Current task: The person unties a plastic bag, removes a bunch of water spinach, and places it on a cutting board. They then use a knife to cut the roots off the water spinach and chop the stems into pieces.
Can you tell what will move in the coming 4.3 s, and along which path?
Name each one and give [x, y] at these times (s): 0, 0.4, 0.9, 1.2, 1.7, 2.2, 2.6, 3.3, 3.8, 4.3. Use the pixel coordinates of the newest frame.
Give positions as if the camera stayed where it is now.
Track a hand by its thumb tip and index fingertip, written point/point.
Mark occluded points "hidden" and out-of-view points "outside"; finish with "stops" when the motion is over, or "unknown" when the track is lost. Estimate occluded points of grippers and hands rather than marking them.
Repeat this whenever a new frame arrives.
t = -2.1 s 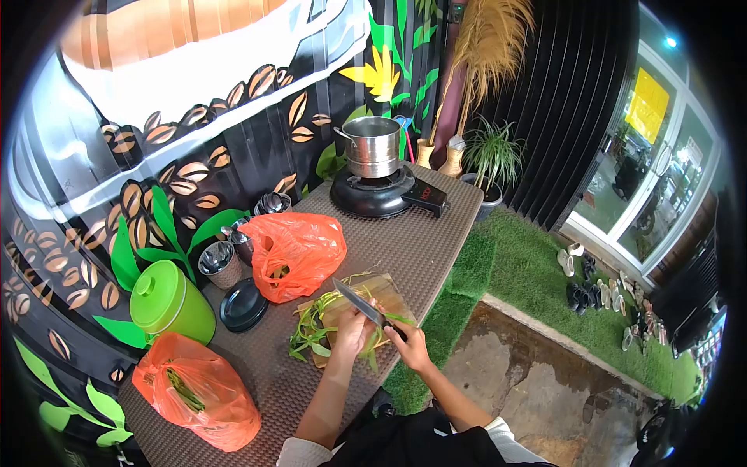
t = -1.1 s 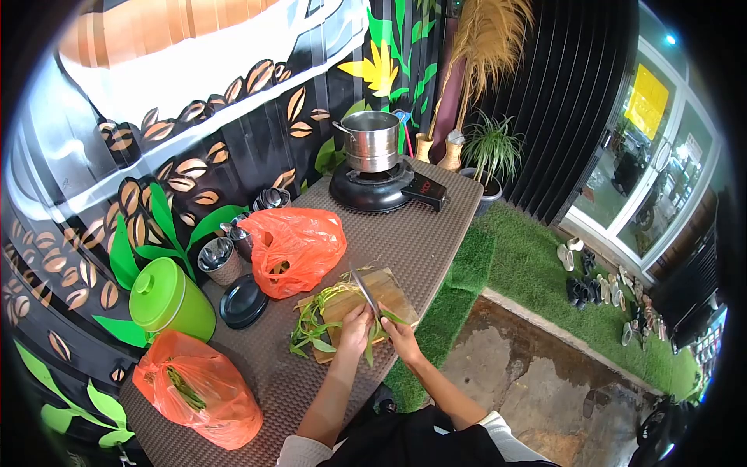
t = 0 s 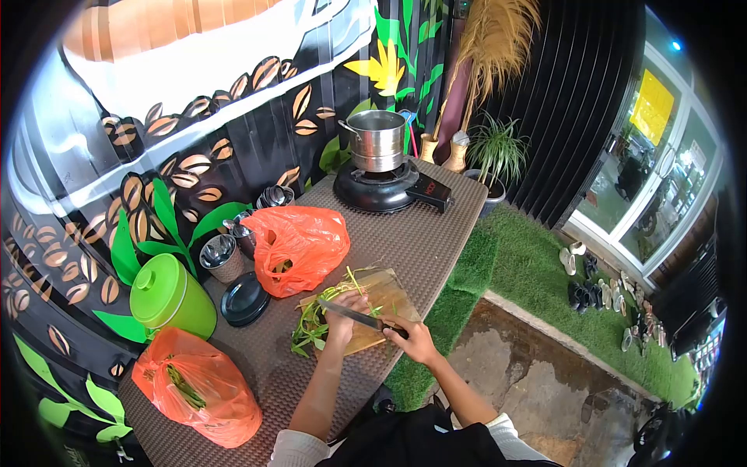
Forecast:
black-handled kitchen knife: [363, 318] [370, 309] [369, 308] [365, 312] [367, 302] [379, 311] [377, 335] [369, 314] [368, 296] [377, 298]
water spinach stem: [364, 313] [373, 313] [374, 316] [371, 319] [370, 309] [367, 319] [374, 319] [383, 329] [374, 324] [371, 322]
left hand: [362, 294]/[357, 289] [369, 300]/[367, 293] [371, 306]/[370, 297] [369, 309]/[369, 302] [357, 305]/[356, 299] [361, 302]/[365, 296] [358, 296]/[361, 294] [373, 308]/[374, 302] [353, 307]/[349, 303] [364, 308]/[355, 302]
right hand: [387, 329]/[384, 313] [388, 325]/[387, 309] [387, 326]/[389, 314] [385, 328]/[382, 312] [384, 306]/[380, 322] [395, 305]/[393, 308] [402, 338]/[399, 318] [388, 328]/[393, 315] [383, 306]/[382, 309] [375, 323]/[382, 327]

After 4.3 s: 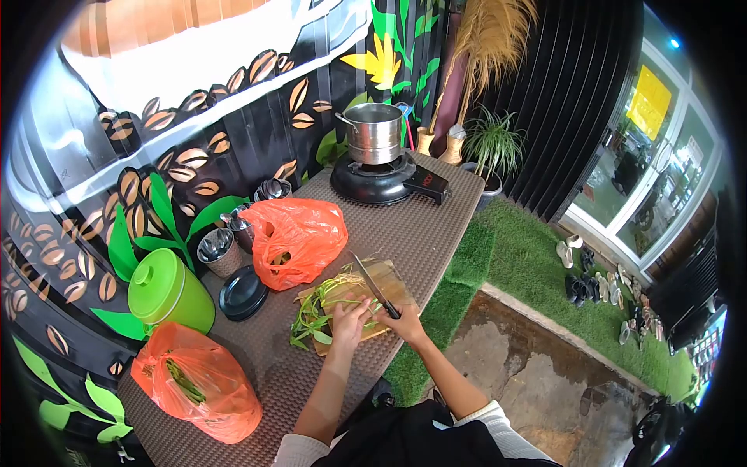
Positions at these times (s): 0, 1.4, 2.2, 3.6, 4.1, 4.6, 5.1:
black-handled kitchen knife: [376, 288] [394, 288] [372, 291] [389, 277] [388, 288] [388, 285] [373, 285]
water spinach stem: [370, 313] [358, 303] [383, 290] [373, 315] [369, 305] [378, 298] [379, 302]
left hand: [364, 299]/[354, 293] [361, 288]/[358, 286] [380, 295]/[381, 293] [369, 299]/[375, 298] [363, 293]/[362, 292] [376, 289]/[378, 289] [373, 292]/[375, 289]
right hand: [374, 313]/[381, 318] [401, 306]/[398, 308] [388, 306]/[393, 288] [402, 286]/[398, 288] [400, 289]/[394, 299] [398, 293]/[382, 287] [385, 298]/[381, 285]

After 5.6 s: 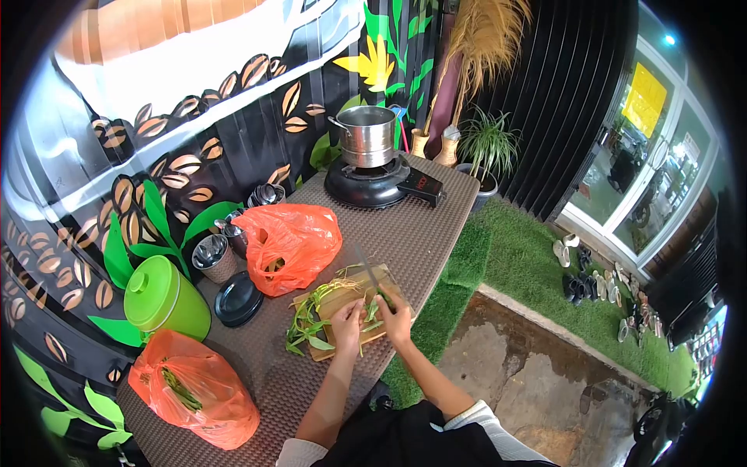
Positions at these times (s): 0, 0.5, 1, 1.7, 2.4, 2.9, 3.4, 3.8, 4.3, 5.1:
black-handled kitchen knife: [377, 284] [387, 291] [370, 301] [370, 292] [377, 296] [396, 280] [403, 281] [410, 293] [399, 299] [398, 301]
water spinach stem: [364, 315] [357, 314] [365, 322] [368, 323] [360, 319] [374, 314] [390, 308] stops
left hand: [361, 299]/[363, 298] [356, 299]/[354, 297] [360, 298]/[362, 297] [366, 304]/[369, 303] [324, 297]/[330, 293] [350, 302]/[351, 293] [382, 304]/[376, 293] [383, 306]/[385, 301] stops
right hand: [378, 295]/[381, 284] [397, 294]/[389, 299] [382, 314]/[376, 299] [380, 304]/[379, 290] [379, 318]/[384, 326] [390, 307]/[391, 306] [388, 305]/[393, 301] [421, 292]/[400, 303] [414, 305]/[400, 311] [415, 307]/[398, 304]

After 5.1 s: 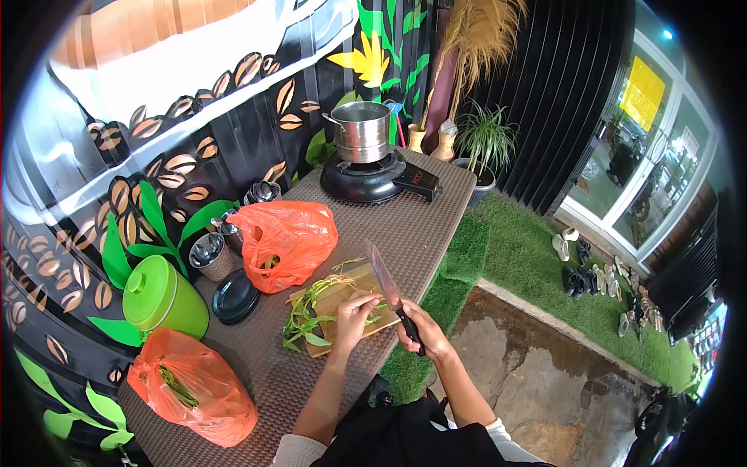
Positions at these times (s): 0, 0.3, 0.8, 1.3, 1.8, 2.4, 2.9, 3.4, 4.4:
left hand: [377, 298]/[380, 293] [377, 298]/[373, 291] [375, 300]/[364, 295] [380, 295]/[369, 288] [366, 286]/[372, 285] [372, 291]/[375, 289] stops
right hand: [408, 302]/[392, 299] [406, 305]/[390, 299] [402, 309]/[387, 300] [403, 307]/[387, 302] [405, 305]/[387, 296] [400, 310]/[389, 291] stops

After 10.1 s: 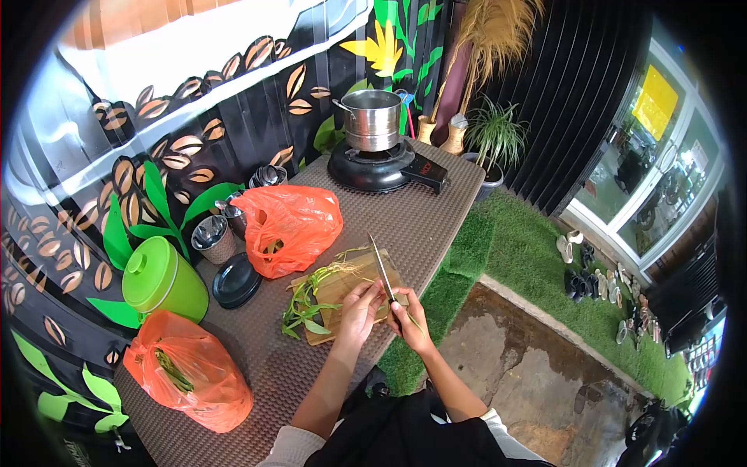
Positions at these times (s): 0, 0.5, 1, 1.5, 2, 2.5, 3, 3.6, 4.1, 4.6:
black-handled kitchen knife: [388, 286] [386, 281] [386, 283] [383, 284] [377, 280] [374, 279] [370, 277] [365, 279] [366, 279] [367, 272]
water spinach stem: [398, 304] [398, 301] [397, 303] [395, 301] [389, 298] [386, 296] [383, 295] [378, 296] [378, 293] [385, 285]
left hand: [375, 281]/[375, 281] [372, 283]/[375, 281] [374, 281]/[378, 281] [369, 280]/[371, 277] [366, 281]/[369, 278] [360, 278]/[363, 272] [360, 278]/[367, 273] [354, 279]/[363, 276] [360, 282]/[367, 279] [351, 284]/[355, 279]
right hand: [393, 301]/[391, 291] [394, 299]/[392, 294] [394, 299]/[391, 291] [390, 297]/[387, 289] [386, 295]/[381, 285] [382, 291]/[377, 283] [378, 290]/[376, 282] [373, 291]/[369, 282] [374, 291]/[372, 283] [376, 277]/[374, 277]

